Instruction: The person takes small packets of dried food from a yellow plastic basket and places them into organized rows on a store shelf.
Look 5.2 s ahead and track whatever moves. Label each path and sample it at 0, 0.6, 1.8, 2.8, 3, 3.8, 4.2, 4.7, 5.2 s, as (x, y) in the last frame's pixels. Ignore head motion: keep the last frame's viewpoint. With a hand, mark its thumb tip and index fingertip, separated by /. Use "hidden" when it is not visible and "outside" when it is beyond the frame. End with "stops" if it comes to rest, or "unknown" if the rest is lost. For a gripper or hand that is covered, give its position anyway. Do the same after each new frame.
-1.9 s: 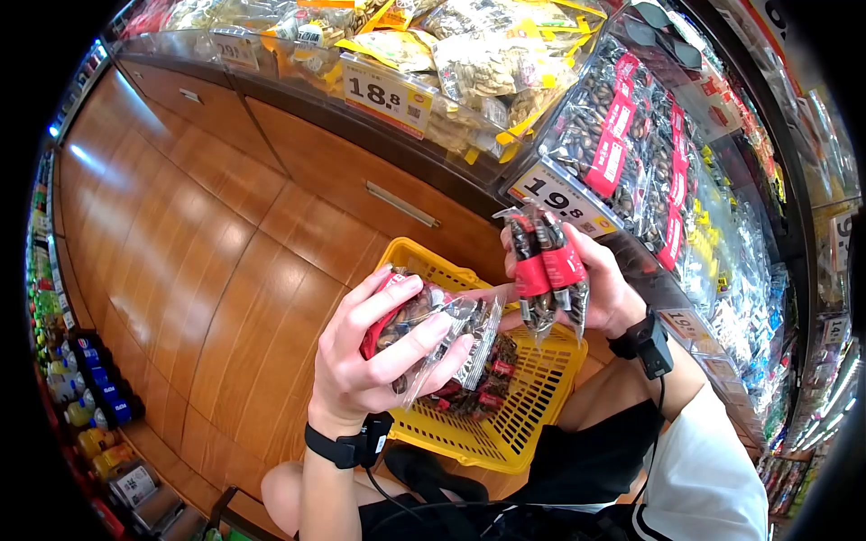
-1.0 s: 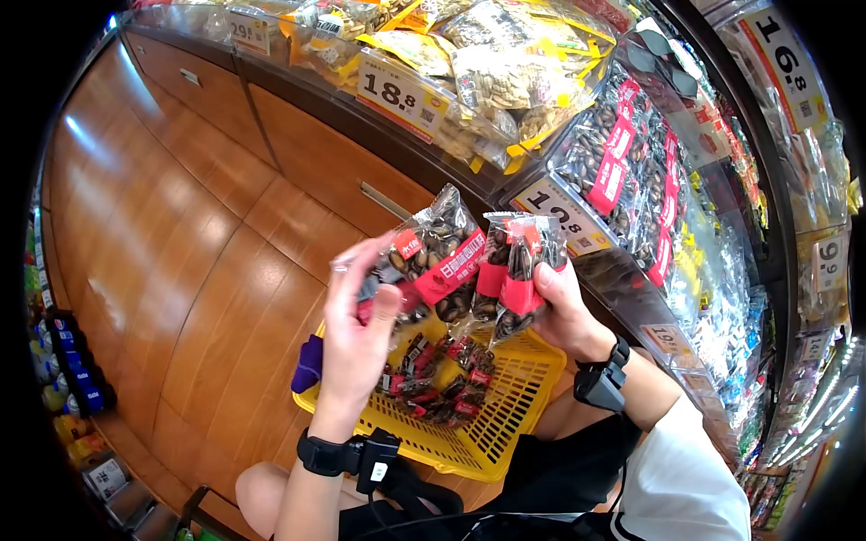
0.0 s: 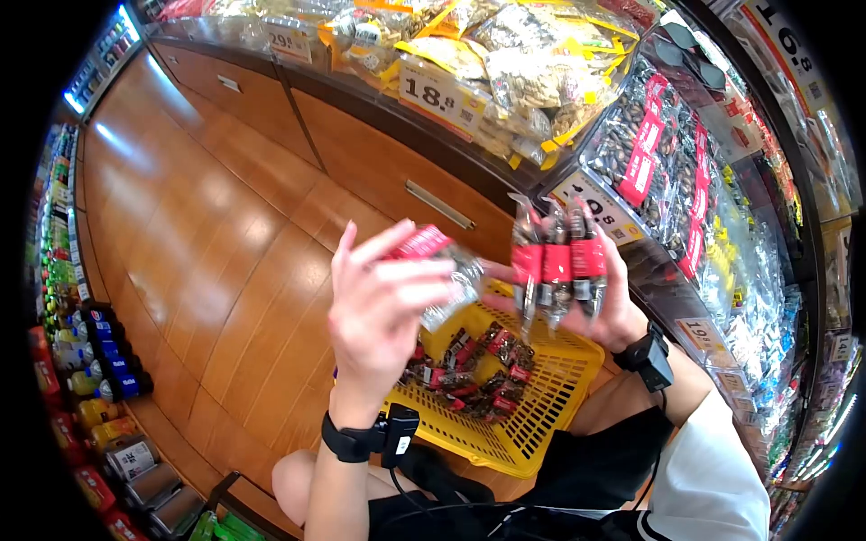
bunch of red-banded seed packets: (566, 264) (548, 292) (743, 196) hidden hidden hidden hidden hidden hidden
red-banded seed packets: (436, 270) (475, 303) hidden hidden hidden hidden hidden hidden hidden
left hand: (434, 283)/(450, 284) (491, 350)/(502, 360) (535, 319)/(538, 257) (508, 320)/(507, 297) (499, 318)/(500, 295) (482, 311)/(490, 294) (329, 245)/(350, 243) (247, 239)/(265, 225) (341, 236)/(362, 234)
right hand: (599, 207)/(519, 213) (581, 250)/(511, 249) (780, 168)/(745, 158) (660, 40)/(665, 19) (657, 46)/(662, 22) (712, 54)/(687, 49) (705, 145)/(695, 78) (478, 346)/(480, 324) (494, 344)/(469, 325)

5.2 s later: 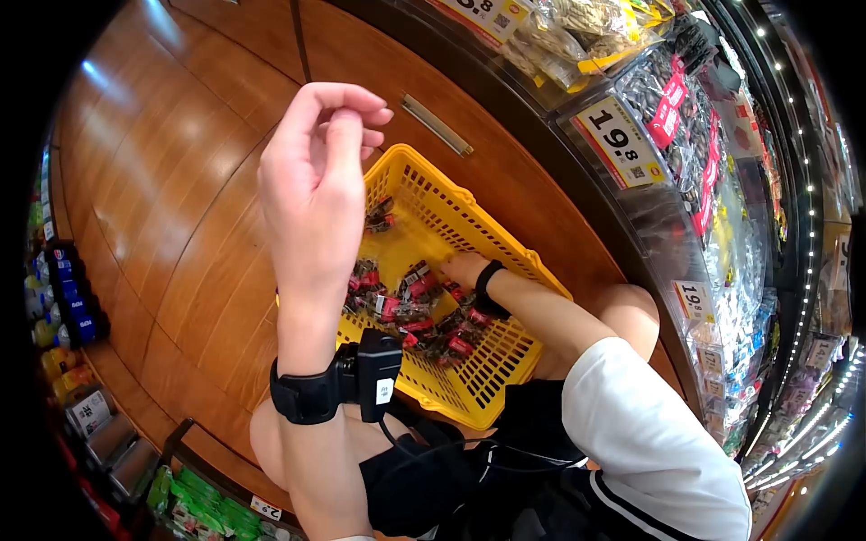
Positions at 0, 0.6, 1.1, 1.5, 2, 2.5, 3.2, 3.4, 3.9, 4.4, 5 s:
red-banded seed packet: (419, 284) (406, 242) (416, 167) (412, 165) (333, 133) (311, 110) (363, 154) (375, 164) (379, 147) (353, 109) (367, 117)
red-banded seed packet: hidden hidden (464, 270) (464, 270) (417, 288) (421, 246) (519, 189) (516, 182) (473, 110) (450, 151) (440, 107)
left hand: (350, 100)/(376, 104) (390, 123)/(393, 129) (439, 179)/(403, 136) (431, 196)/(402, 153) (385, 154)/(332, 111) (369, 128)/(300, 79) (413, 165)/(387, 103) (430, 184)/(440, 160) (476, 139)/(426, 100) (398, 112)/(413, 97) (458, 74)/(267, 103)
right hand: (470, 288)/(444, 265) (413, 233)/(419, 213) (470, 108)/(449, 122) (458, 127)/(463, 117) (407, 265)/(421, 248) (407, 223)/(390, 245) (556, 127)/(484, 134) (555, 118)/(508, 125) (545, 156)/(511, 99) (496, 219)/(481, 103) (499, 169)/(504, 90)

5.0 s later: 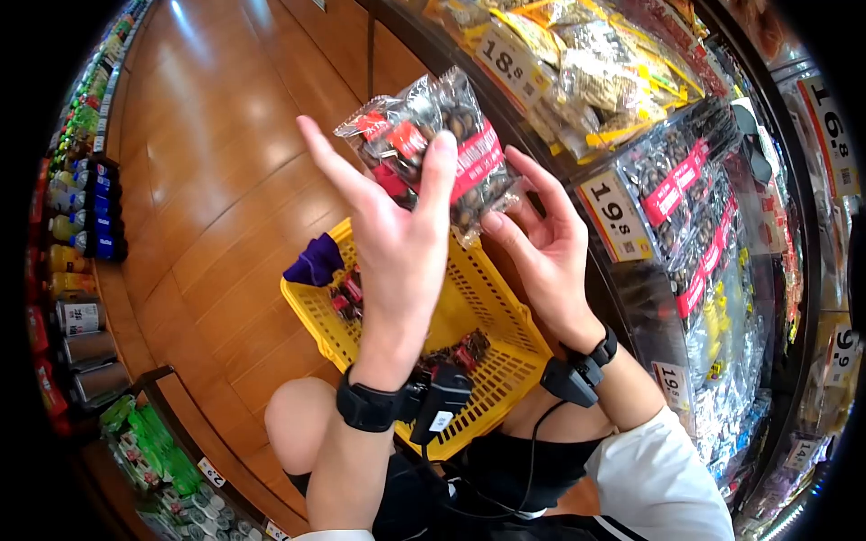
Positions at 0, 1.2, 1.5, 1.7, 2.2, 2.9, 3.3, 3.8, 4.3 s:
red-banded seed packet: (386, 151) (207, 228) (239, 216) hidden hidden hidden hidden hidden hidden
red-banded seed packet: (447, 156) (223, 202) (268, 191) (272, 198) (420, 178) (311, 119) (372, 121) (477, 181) (505, 168)
red-banded seed packet: hidden hidden hidden hidden hidden (493, 197) (547, 186) (505, 173) (502, 159)
left hand: (451, 131)/(316, 119) (224, 164)/(224, 144) (257, 166)/(206, 149) (277, 178)/(246, 123) (491, 178)/(397, 92) (341, 70)/(279, 65) (420, 112)/(365, 66) (445, 123)/(475, 118) (528, 158)/(434, 84)
right hand: (488, 217)/(509, 150) (391, 250)/(391, 231) (403, 273)/(402, 253) (384, 292)/(381, 256) (432, 313)/(433, 305) (551, 163)/(448, 168) (591, 153)/(495, 128) (523, 178)/(530, 135) (524, 166)/(526, 113)

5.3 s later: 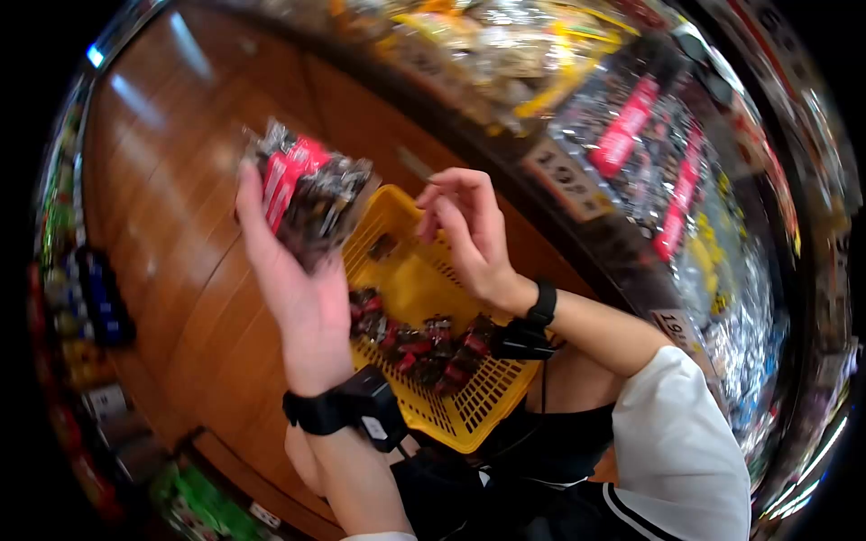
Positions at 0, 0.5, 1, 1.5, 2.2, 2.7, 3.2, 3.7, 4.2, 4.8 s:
red-banded seed packet: (309, 187) (202, 239) (232, 217) (297, 190) (422, 186) hidden hidden hidden hidden hidden
red-banded seed packet: (383, 246) (387, 248) (389, 258) (437, 192) (439, 176) (458, 194) (471, 210) (631, 213) (739, 174) hidden
left hand: (237, 172)/(274, 153) (148, 242)/(183, 204) (183, 194)/(211, 178) (249, 155)/(266, 148) (394, 185)/(391, 165) (440, 172)/(420, 165) (436, 185)/(444, 172) (459, 153)/(484, 98) (296, 151)/(414, 90) (271, 176)/(412, 96)
right hand: (438, 204)/(430, 179) (377, 267)/(386, 230) (393, 239)/(370, 249) (463, 162)/(421, 153) (485, 173)/(478, 157) (502, 199)/(486, 131) (502, 240)/(498, 128) (654, 198)/(596, 155) (774, 176)/(760, 154) (718, 102)/(717, 89)

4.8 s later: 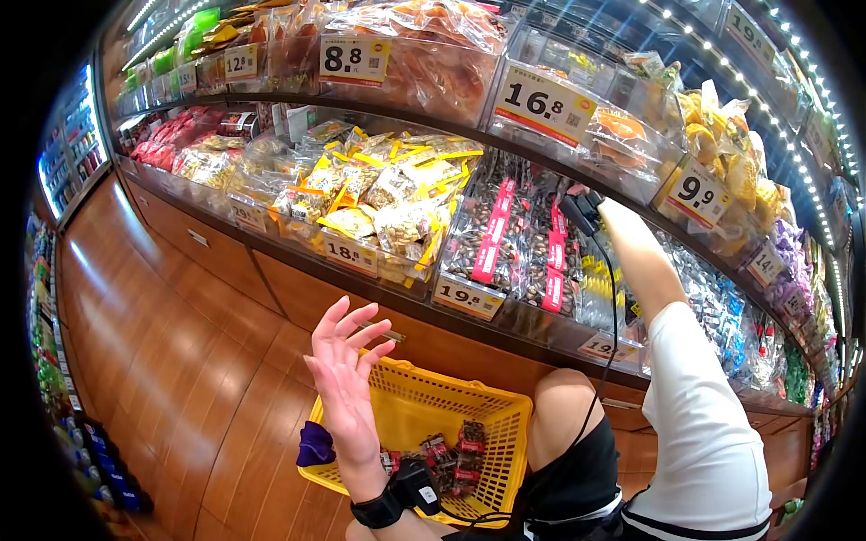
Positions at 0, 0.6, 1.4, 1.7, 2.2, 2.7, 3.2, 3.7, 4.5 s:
left hand: (303, 353)/(348, 296) (307, 342)/(350, 290) (333, 335)/(370, 287) (338, 338)/(374, 288) (325, 345)/(367, 291) (328, 346)/(376, 294) unknown
right hand: (561, 161)/(559, 149) (574, 178)/(572, 164) (576, 175)/(577, 168) (555, 193)/(556, 165) (537, 174)/(546, 150) (530, 163)/(542, 160) (591, 173)/(595, 171) (589, 190)/(595, 186) (578, 193)/(582, 189)

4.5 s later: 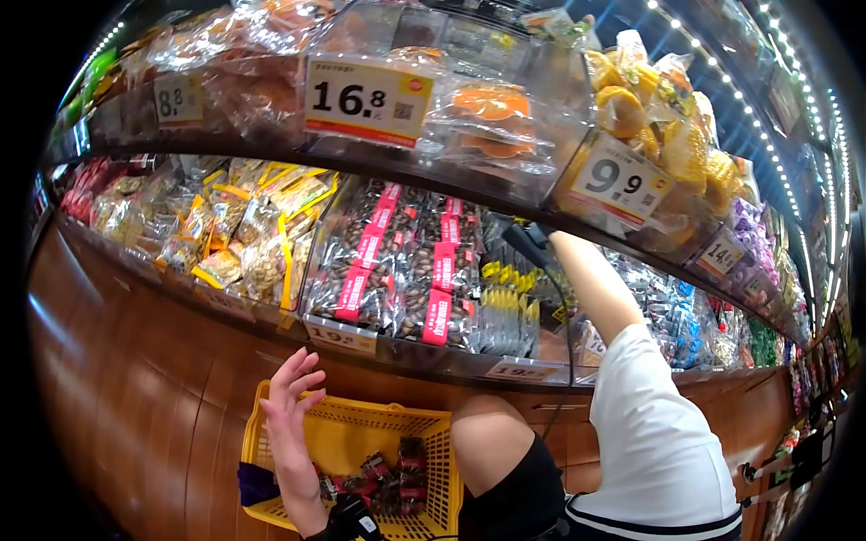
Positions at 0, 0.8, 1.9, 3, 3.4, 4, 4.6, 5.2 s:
red-banded seed packet: hidden hidden hidden (349, 483) (310, 454) (260, 436) (222, 413) (214, 394)
red-banded seed packet: hidden hidden hidden (351, 473) (311, 445) (246, 372) (251, 367) (233, 416)
left hand: (260, 392)/(300, 348) (235, 391)/(284, 348) (149, 487)/(152, 471) (150, 468)/(154, 455) (150, 459)/(156, 447) (242, 424)/(237, 404) (199, 409)/(187, 394) (205, 406)/(209, 398)
right hand: (477, 189)/(486, 182) (467, 167)/(455, 161) (357, 447)/(350, 438) (354, 486)/(348, 468) (327, 456)/(312, 441) (258, 368)/(245, 353) (272, 359)/(259, 330) (284, 423)/(265, 422)

